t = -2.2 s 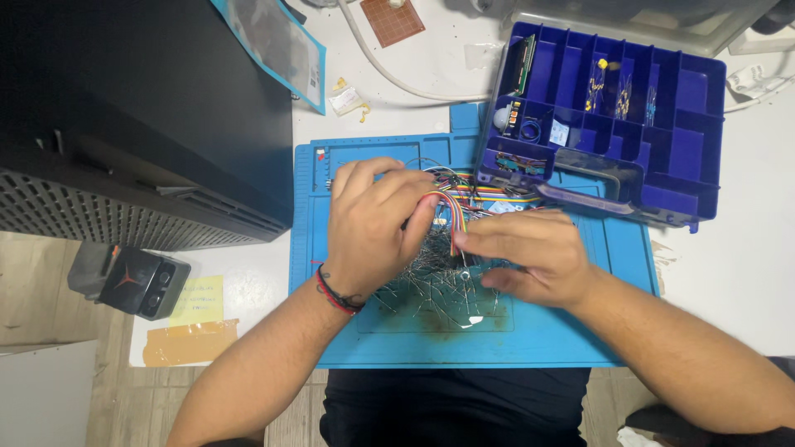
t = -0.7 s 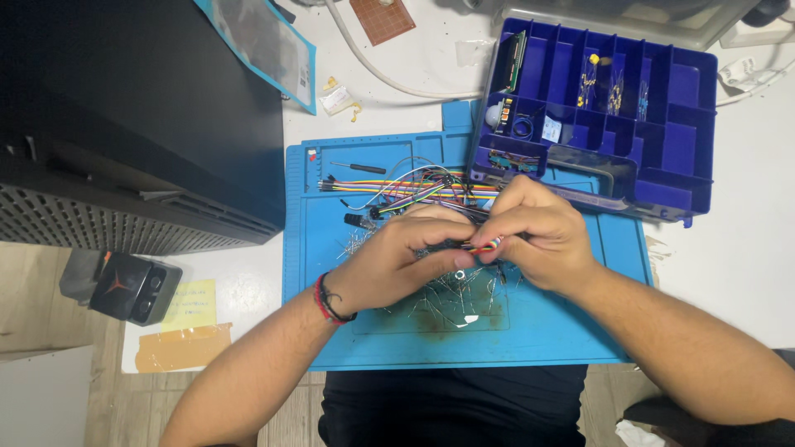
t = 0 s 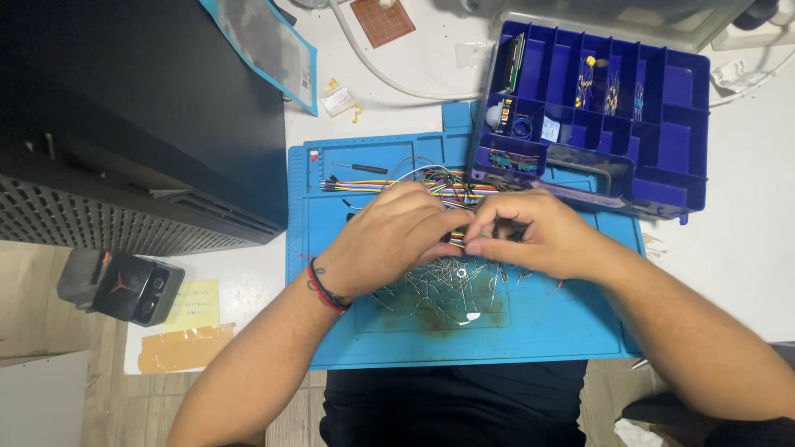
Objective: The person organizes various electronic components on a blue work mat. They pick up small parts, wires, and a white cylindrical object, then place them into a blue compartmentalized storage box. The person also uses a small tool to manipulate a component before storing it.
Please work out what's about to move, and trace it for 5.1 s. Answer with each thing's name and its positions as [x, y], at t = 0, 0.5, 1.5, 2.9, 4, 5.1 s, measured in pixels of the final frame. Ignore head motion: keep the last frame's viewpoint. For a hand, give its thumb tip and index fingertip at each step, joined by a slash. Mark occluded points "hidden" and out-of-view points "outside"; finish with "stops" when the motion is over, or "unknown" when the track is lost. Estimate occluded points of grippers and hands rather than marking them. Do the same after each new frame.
rainbow jumper wire ribbon: [457, 236] [561, 31] [531, 70] [531, 48] [529, 72] [529, 67]
left hand: [462, 249]/[473, 212] [449, 226]/[439, 188] [414, 186]/[403, 159] [418, 191]/[409, 173] [418, 193]/[411, 186] [419, 192]/[410, 188]
right hand: [469, 251]/[471, 243] [574, 49]/[565, 47] [546, 74]/[536, 64] [537, 52]/[551, 39] [541, 75]/[532, 60] [553, 71]/[544, 30]

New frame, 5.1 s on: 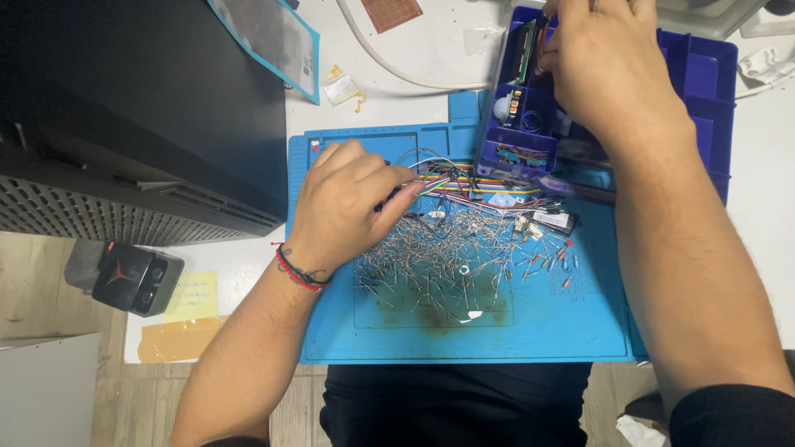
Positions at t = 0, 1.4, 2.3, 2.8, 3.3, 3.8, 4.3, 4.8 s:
rainbow jumper wire ribbon: [542, 52] [537, 73] [536, 64] [536, 68] [537, 67] [547, 71] stops
thin purple wire: hidden hidden hidden hidden hidden hidden [425, 208] [431, 160]
left hand: [421, 185]/[412, 180] [420, 184]/[411, 184] [417, 183]/[409, 183] [411, 178]/[405, 176] [401, 173]/[395, 172] [415, 234]/[407, 202] [403, 193]/[391, 198] [424, 191]/[422, 191]
right hand: [567, 57]/[559, 12] [543, 76]/[536, 63] [544, 90]/[534, 84] [541, 90]/[544, 97] [539, 86]/[539, 89] [524, 155]/[513, 114] [448, 218]/[440, 213] [448, 153]/[446, 152]

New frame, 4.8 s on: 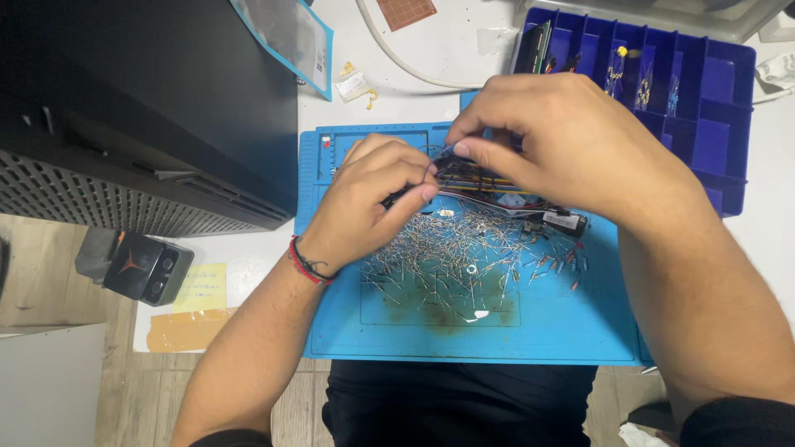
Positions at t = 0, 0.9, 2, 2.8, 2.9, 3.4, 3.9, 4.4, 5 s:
thin purple wire: [442, 158] [340, 124] [393, 140] [414, 149] [430, 157] [430, 170] [425, 160] [422, 157] [425, 167]
left hand: [435, 188]/[432, 188] [348, 139]/[358, 102] [395, 146]/[409, 126] [415, 161]/[423, 138] [429, 175]/[448, 180] [428, 183]/[442, 179] [418, 167]/[417, 162] [417, 162]/[414, 157] [416, 169]/[415, 165]
right hand: [460, 151]/[458, 149] [448, 196]/[449, 194] [456, 220]/[469, 215] [435, 167]/[458, 165] [425, 166]/[458, 161] [433, 177]/[443, 168] [435, 160]/[435, 152] [431, 140]/[424, 134] [432, 184]/[418, 160]

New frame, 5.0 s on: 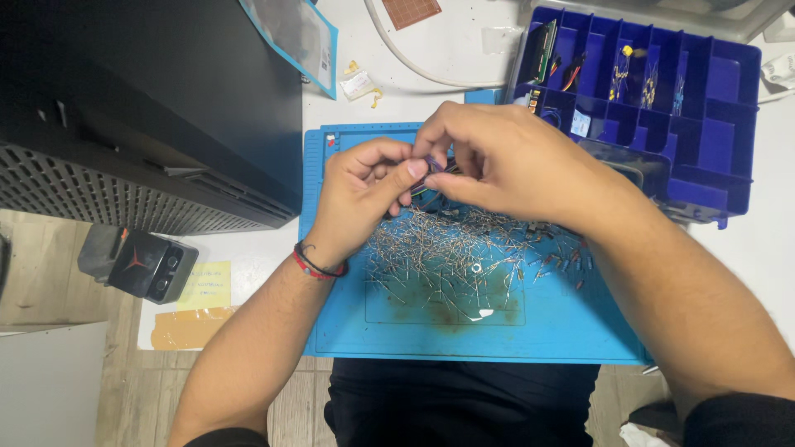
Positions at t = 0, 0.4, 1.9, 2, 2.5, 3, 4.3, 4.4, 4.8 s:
thin purple wire: [431, 165] [430, 154] hidden hidden [558, 113] stops
small resistor with wire leads: hidden hidden hidden hidden hidden hidden [438, 245] [450, 229] [481, 212]
left hand: [422, 168]/[420, 163] [425, 165]/[424, 158] [426, 166]/[430, 170] [426, 166]/[430, 169] [436, 172]/[433, 172] [398, 148]/[408, 134] [433, 178]/[437, 160] [450, 196]/[454, 175] [473, 221]/[478, 202]
right hand: [438, 182]/[424, 158] [441, 149]/[447, 142] [560, 125]/[557, 125] [568, 120]/[568, 132] [562, 101]/[573, 96] [456, 319]/[440, 278] [437, 246]/[440, 242] [453, 231]/[453, 228] [478, 218]/[486, 213]

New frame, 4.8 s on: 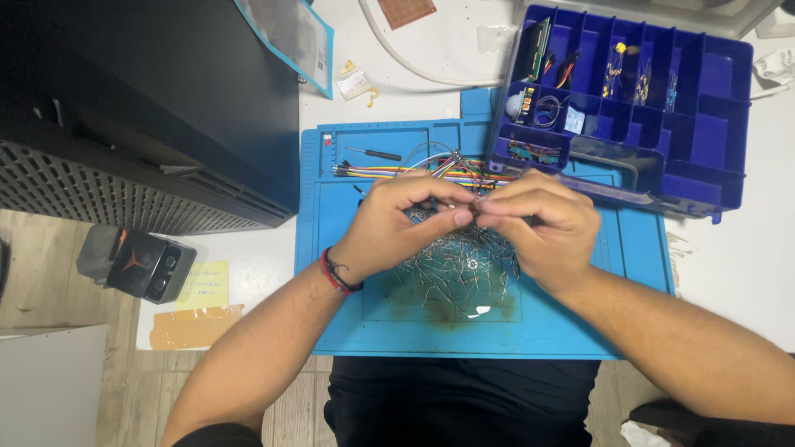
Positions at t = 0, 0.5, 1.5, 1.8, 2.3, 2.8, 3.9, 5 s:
small resistor with wire leads: [476, 209] [477, 223] [469, 211] [471, 212] [471, 205] [469, 200] [465, 196] hidden
left hand: [469, 218]/[473, 198] [474, 230]/[477, 223] [461, 211]/[466, 204] [463, 213]/[469, 208] [463, 208]/[468, 200] [461, 203]/[466, 198] [459, 204]/[459, 197] [458, 200]/[460, 191]
right hand: [474, 215]/[481, 210] [482, 221]/[492, 196] [475, 206]/[477, 202] [480, 204]/[477, 205] [477, 201]/[478, 197] [472, 200]/[477, 196] [452, 231]/[474, 166] [630, 98]/[664, 23]

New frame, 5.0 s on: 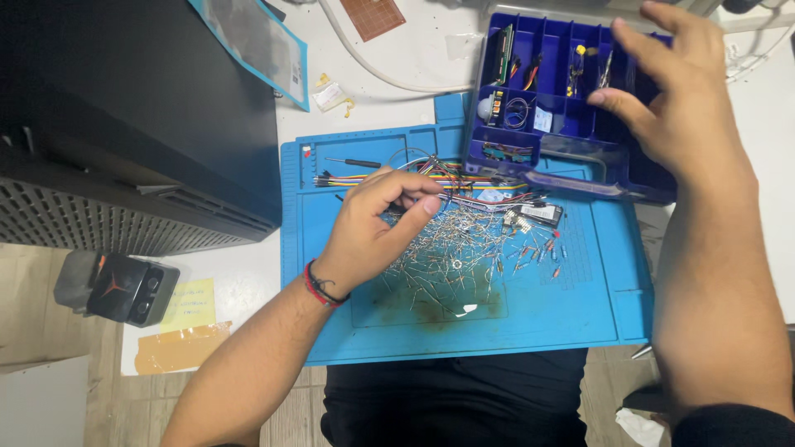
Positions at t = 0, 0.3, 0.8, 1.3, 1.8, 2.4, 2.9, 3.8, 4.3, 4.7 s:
small component with wire leads: hidden hidden hidden hidden hidden hidden hidden [435, 221] [450, 225] [453, 217]
left hand: [436, 203]/[437, 194] [434, 202]/[436, 193] [405, 212]/[420, 200] [405, 253]/[399, 246] [404, 244]/[424, 248] [406, 245]/[403, 249] [411, 247]/[408, 241] [432, 234]/[428, 229] [446, 225]/[449, 209] [444, 220]/[452, 205]
right hand: [592, 97]/[615, 26] [597, 86]/outside [542, 160]/[590, 127] [489, 241]/[523, 205] [475, 219]/[519, 217] [466, 234]/[501, 218] [462, 227]/[499, 224] [461, 232]/[490, 227] [451, 229]/[452, 222] [456, 214]/[455, 214]

